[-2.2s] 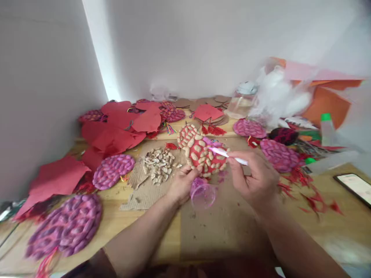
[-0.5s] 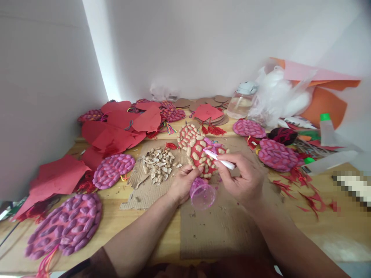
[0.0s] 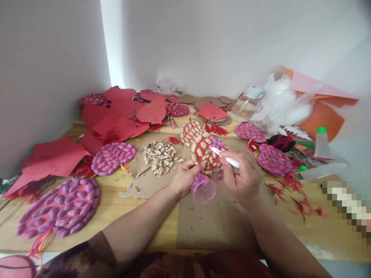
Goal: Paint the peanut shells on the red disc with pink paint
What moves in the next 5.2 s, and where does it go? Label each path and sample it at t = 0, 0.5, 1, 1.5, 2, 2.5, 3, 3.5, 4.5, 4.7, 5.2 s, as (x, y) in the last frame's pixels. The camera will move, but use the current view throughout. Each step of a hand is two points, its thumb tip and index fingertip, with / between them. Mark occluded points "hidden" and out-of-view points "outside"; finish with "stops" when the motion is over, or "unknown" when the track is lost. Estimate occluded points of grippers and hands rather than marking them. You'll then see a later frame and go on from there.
white paintbrush: (224, 157) (221, 157) (221, 158) (220, 157) (224, 155) (230, 152) (229, 151) (232, 151) (229, 152) stops
right hand: (223, 157)/(221, 155) (220, 159)/(217, 158) (220, 159)/(216, 157) (220, 159)/(217, 158) (224, 158)/(222, 155) (229, 155)/(227, 150) (230, 153)/(229, 149) (231, 152)/(229, 149) (228, 155)/(226, 151) stops

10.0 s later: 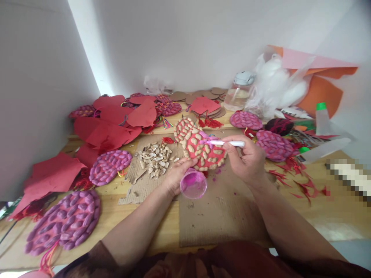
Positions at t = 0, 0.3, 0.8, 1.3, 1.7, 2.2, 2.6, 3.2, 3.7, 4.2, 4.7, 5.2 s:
red disc with peanut shells: (205, 151) (205, 151) (206, 152) (206, 152) (205, 152) (205, 151) (204, 150) (202, 148) (201, 148) (201, 148) (201, 148) (189, 137)
small clear cup of pink paint: (193, 184) (193, 184) (193, 185) (195, 185) (197, 186) (197, 185) (196, 185) (197, 183) (198, 181) (199, 181) (199, 182) (193, 172)
white paintbrush: (225, 143) (227, 141) (229, 141) (228, 143) (228, 143) (226, 143) (227, 143) (228, 145) (220, 147) (222, 146) (222, 145) (208, 160)
left hand: (199, 158)/(193, 163) (200, 160)/(192, 163) (200, 159)/(192, 163) (201, 159)/(194, 164) (204, 160)/(197, 163) (203, 160)/(196, 163) (202, 159)/(195, 163) (202, 158)/(196, 161) (202, 158)/(198, 158) (202, 158)/(198, 159) (201, 158)/(197, 159) (190, 151)/(184, 156)
right hand: (226, 145)/(223, 142) (228, 143)/(226, 140) (229, 143)/(227, 139) (227, 144)/(225, 143) (228, 145)/(225, 143) (227, 146)/(224, 143) (227, 145)/(225, 142) (226, 148)/(224, 143) (220, 149)/(217, 146) (222, 149)/(220, 144) (222, 148)/(220, 143) unknown

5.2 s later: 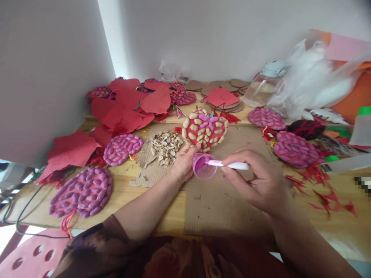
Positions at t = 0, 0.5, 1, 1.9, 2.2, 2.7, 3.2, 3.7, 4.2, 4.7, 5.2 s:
red disc with peanut shells: (205, 129) (204, 130) (204, 131) (207, 132) (214, 137) (217, 141) stops
small clear cup of pink paint: (204, 166) (203, 166) (203, 166) (206, 168) (209, 175) stops
white paintbrush: (224, 155) (208, 168) (207, 170) (246, 153) (253, 143) (246, 143) (245, 144) (249, 143) (253, 142) (249, 142) (249, 142)
left hand: (205, 144)/(196, 148) (204, 143)/(195, 150) (204, 143)/(197, 149) (206, 144)/(202, 147) (213, 149)/(206, 153) (217, 152)/(211, 152) stops

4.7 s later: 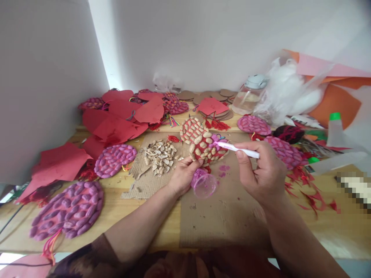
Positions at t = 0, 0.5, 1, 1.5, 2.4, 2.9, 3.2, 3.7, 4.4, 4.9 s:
red disc with peanut shells: (209, 148) (208, 147) (208, 148) (208, 147) (207, 147) (208, 147) (207, 147) (197, 138) stops
small clear cup of pink paint: (204, 183) (203, 183) (204, 182) (204, 183) (203, 182) (203, 182) (202, 182) (198, 173) stops
white paintbrush: (237, 149) (236, 149) (231, 151) (230, 152) (227, 151) (235, 149) (234, 148) (219, 170) (201, 175) (202, 175)
left hand: (208, 159)/(203, 159) (207, 159)/(203, 159) (207, 159)/(203, 159) (207, 158)/(204, 158) (206, 159)/(203, 159) (206, 159)/(202, 159) (206, 158)/(201, 158) (197, 151)/(190, 156) (197, 149)/(187, 158) (197, 150)/(191, 155)
right hand: (239, 153)/(237, 148) (239, 153)/(234, 149) (233, 156)/(229, 152) (233, 155)/(228, 152) (230, 155)/(226, 152) (234, 151)/(231, 148) (235, 151)/(231, 147) (219, 175)/(217, 171) (204, 177)/(201, 174) (203, 177)/(200, 177)

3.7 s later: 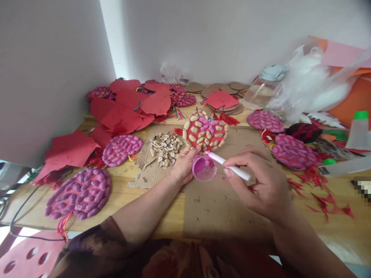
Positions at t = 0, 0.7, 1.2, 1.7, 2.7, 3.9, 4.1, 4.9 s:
red disc with peanut shells: (205, 131) (204, 133) (204, 132) (206, 132) (206, 133) (207, 138) stops
white paintbrush: (228, 165) (208, 170) (209, 170) (208, 172) (218, 169) (221, 123) stops
left hand: (204, 145)/(197, 150) (204, 143)/(194, 152) (205, 144)/(197, 149) (206, 145)/(199, 149) (206, 143)/(198, 149) (207, 145)/(204, 149) stops
right hand: (228, 170)/(226, 166) (212, 171)/(208, 169) (210, 171)/(207, 171) (210, 173)/(206, 173) (221, 171)/(215, 170) (222, 123)/(217, 121) (219, 125)/(214, 123) (220, 125)/(216, 124)

